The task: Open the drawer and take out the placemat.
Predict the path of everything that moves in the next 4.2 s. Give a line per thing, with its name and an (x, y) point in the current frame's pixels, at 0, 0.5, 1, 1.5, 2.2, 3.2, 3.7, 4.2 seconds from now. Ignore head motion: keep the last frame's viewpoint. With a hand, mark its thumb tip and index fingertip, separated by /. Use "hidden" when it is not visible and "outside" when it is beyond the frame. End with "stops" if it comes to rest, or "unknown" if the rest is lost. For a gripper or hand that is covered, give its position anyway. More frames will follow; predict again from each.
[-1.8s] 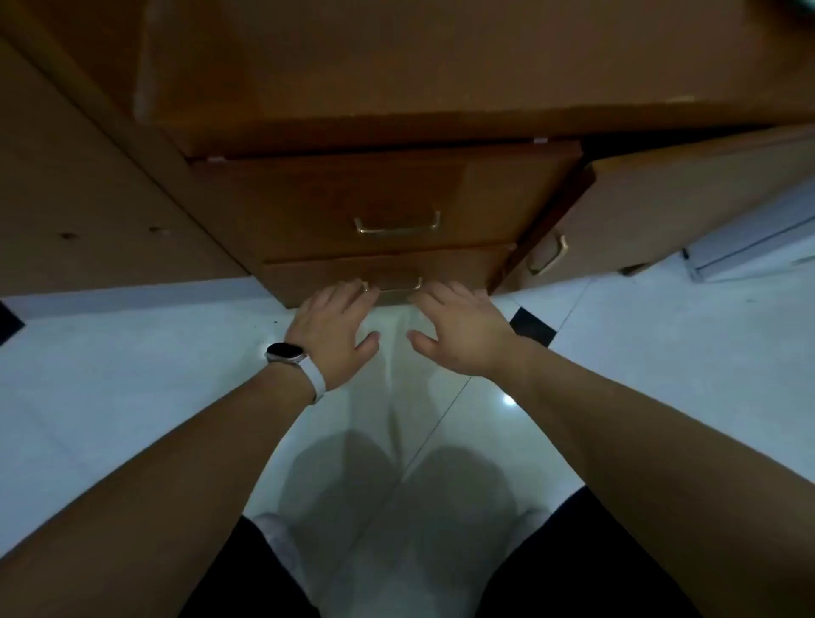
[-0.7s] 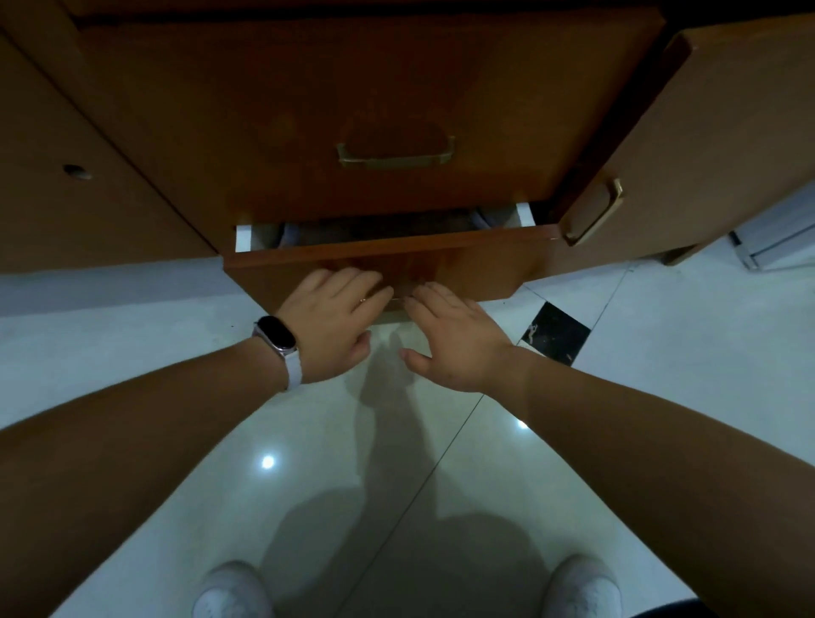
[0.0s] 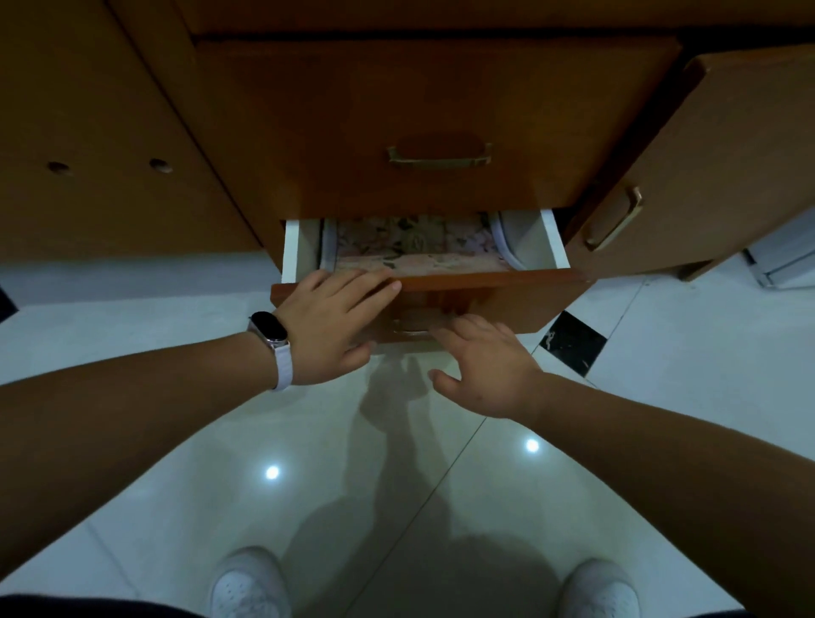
wooden drawer with brass handle: (427, 280) (433, 309) (438, 324) (427, 331) stops
pink floral placemat: (418, 242) (418, 242) (418, 242) (418, 242) (418, 277) (422, 275) (427, 280) (428, 282)
left hand: (370, 343)/(387, 284) (386, 353)/(409, 312) (400, 369)/(422, 333) (395, 314)/(395, 275) (396, 332)/(396, 293) (386, 310)/(393, 299) (388, 319)/(391, 311) (391, 324)/(392, 319)
right hand: (431, 369)/(431, 326) (432, 406)/(433, 364) (443, 437)/(437, 387) (431, 327)/(421, 311) (446, 342)/(431, 295) (443, 300)/(450, 293) (476, 345)/(452, 293) (470, 351)/(452, 313)

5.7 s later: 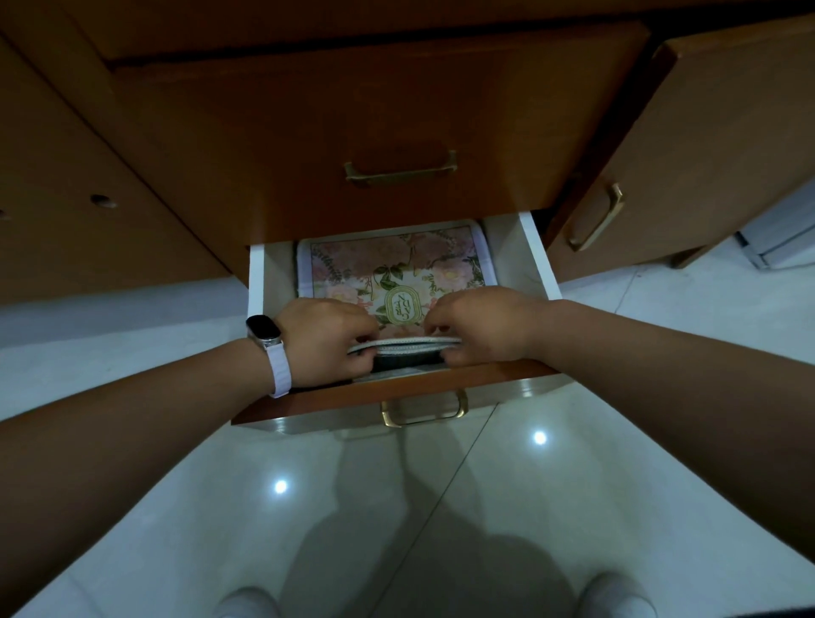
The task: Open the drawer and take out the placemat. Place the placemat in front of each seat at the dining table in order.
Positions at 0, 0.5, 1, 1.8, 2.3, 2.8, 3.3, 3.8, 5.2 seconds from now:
pink floral placemat: (401, 305) (399, 293) (396, 296) (394, 271) (371, 248) (376, 265) (372, 305) (377, 303) hidden
stack of placemats with blue floral top: (405, 349) (400, 324) (397, 328) (392, 301) (370, 266) (375, 290) (368, 310) (377, 302) hidden
left hand: (376, 349)/(370, 347) (368, 382)/(392, 309) (358, 351)/(378, 299) (351, 310)/(347, 279) (276, 262)/(277, 260) (303, 274)/(310, 275) (290, 349)/(267, 280) (281, 361)/(262, 290) unknown
right hand: (440, 356)/(424, 336) (439, 312)/(445, 301) (438, 319)/(443, 300) (455, 305)/(437, 275) (466, 275)/(447, 250) (481, 298)/(463, 268) (473, 357)/(467, 295) (456, 306)/(454, 317) unknown

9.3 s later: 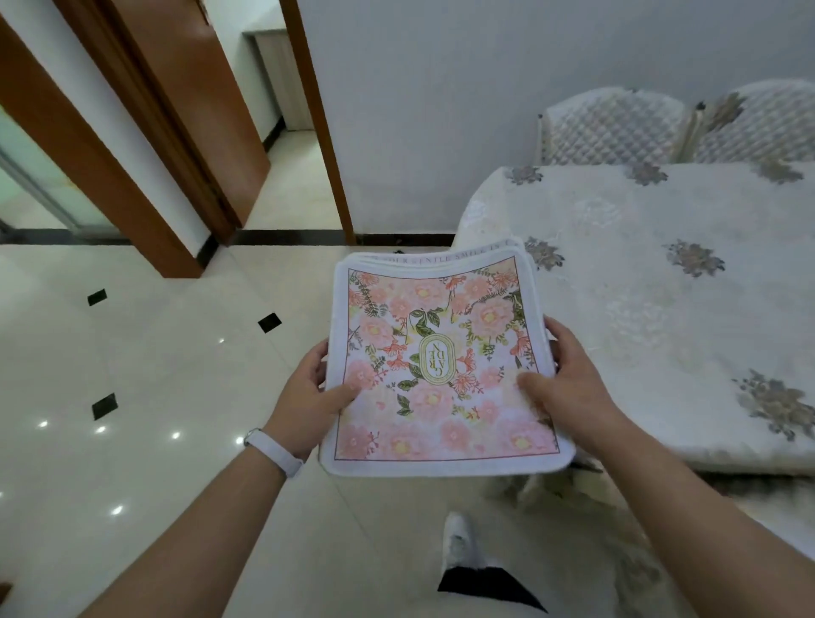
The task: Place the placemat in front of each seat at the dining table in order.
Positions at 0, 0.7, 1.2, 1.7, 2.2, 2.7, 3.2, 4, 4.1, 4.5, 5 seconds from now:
pink floral placemat: (438, 359) (443, 224) (455, 198) (536, 217) (570, 248) (569, 250) (567, 255) (572, 220) (573, 218) (566, 247) (539, 389)
stack of placemats with blue floral top: (438, 356) (450, 237) (470, 217) (542, 238) (571, 268) stops
left hand: (362, 384)/(344, 337) (387, 230)/(387, 206) (411, 190)/(421, 171) (501, 197)/(520, 179) (541, 221)/(560, 213) (544, 216)/(555, 214) (541, 223)/(550, 220) (554, 193)/(566, 189) (555, 192)/(567, 187) (561, 219)/(575, 214) (554, 330)/(571, 333)
right hand: (523, 379)/(535, 317) (497, 244)/(522, 208) (493, 226)/(527, 200) (557, 258)/(594, 245) (573, 285)/(609, 290) (578, 289)/(591, 295) (585, 297)/(600, 310) (576, 256)/(584, 259) (573, 256)/(582, 257) (548, 288)/(564, 286) (489, 461)/(495, 458)

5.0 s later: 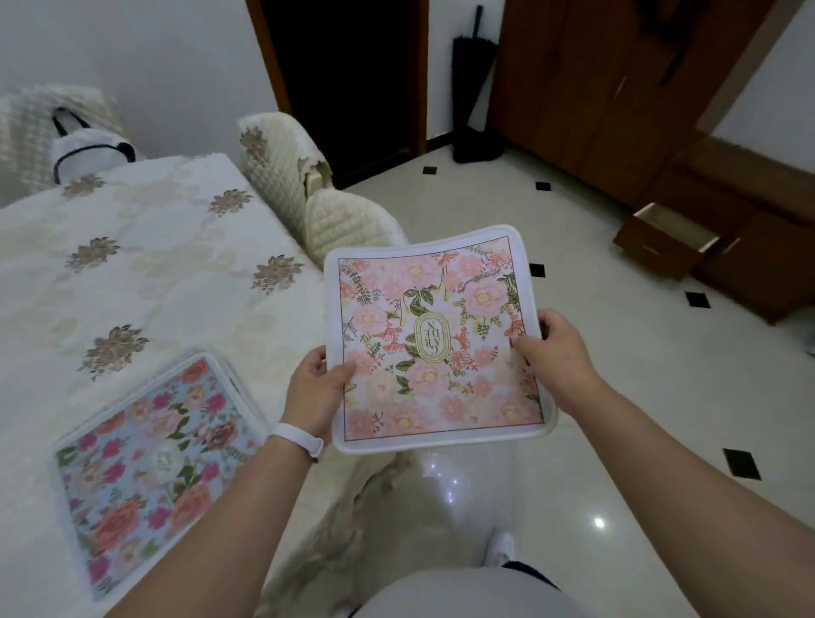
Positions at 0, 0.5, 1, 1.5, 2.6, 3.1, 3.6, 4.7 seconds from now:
pink floral placemat: (433, 336) (593, 282) (601, 224) (573, 134) (429, 61) (332, 55) (262, 49) (164, 77)
left hand: (353, 364)/(349, 350) (518, 299)/(514, 290) (537, 239)/(531, 233) (518, 148)/(517, 142) (404, 81)/(399, 81) (310, 81)/(308, 81) (245, 74)/(242, 69) (169, 95)/(167, 99)
right hand: (516, 335)/(518, 324) (672, 282)/(673, 271) (670, 227)/(670, 220) (630, 134)/(630, 126) (461, 56)/(460, 50) (359, 40)/(355, 34) (287, 38)/(282, 33) (172, 64)/(167, 62)

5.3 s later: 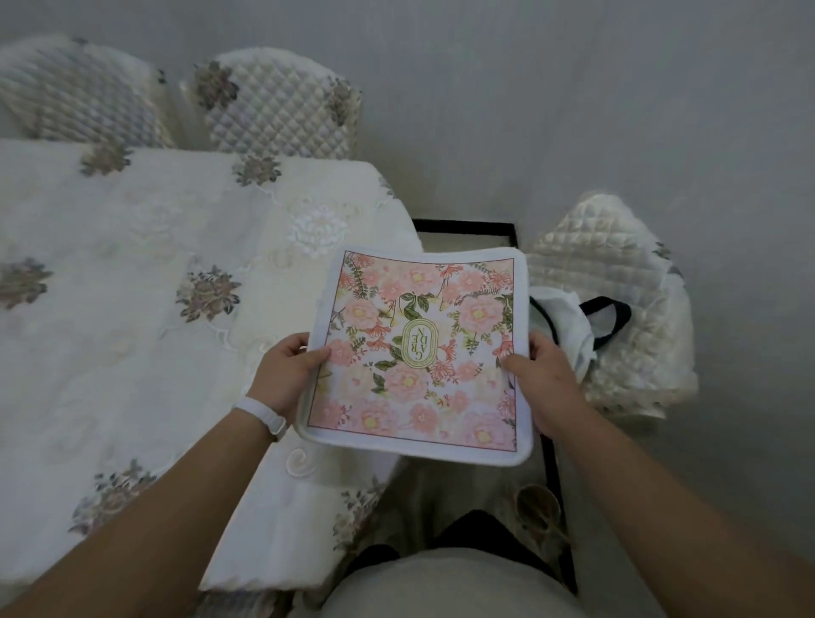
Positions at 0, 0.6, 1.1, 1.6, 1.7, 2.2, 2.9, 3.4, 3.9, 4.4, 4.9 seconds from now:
pink floral placemat: (419, 344) (381, 301) (369, 293) (352, 304) (351, 302) (359, 314) stops
left hand: (329, 350)/(331, 344) (317, 323)/(316, 320) (346, 342)/(332, 336) (323, 352)/(304, 327) (312, 344)/(295, 318) (296, 327)/(290, 319) (316, 324)/(286, 312) (367, 344)/(346, 319) (353, 288)/(337, 264) (333, 285)/(313, 263) (365, 364)/(361, 337)
right hand: (506, 359)/(501, 341) (443, 292)/(439, 280) (426, 306)/(424, 292) (427, 298)/(430, 288) (436, 297)/(435, 287) (438, 354)/(436, 343) (443, 330)/(445, 320) (374, 351)/(360, 323) (358, 296)/(351, 270) (392, 273)/(396, 248) (371, 365)/(374, 338)

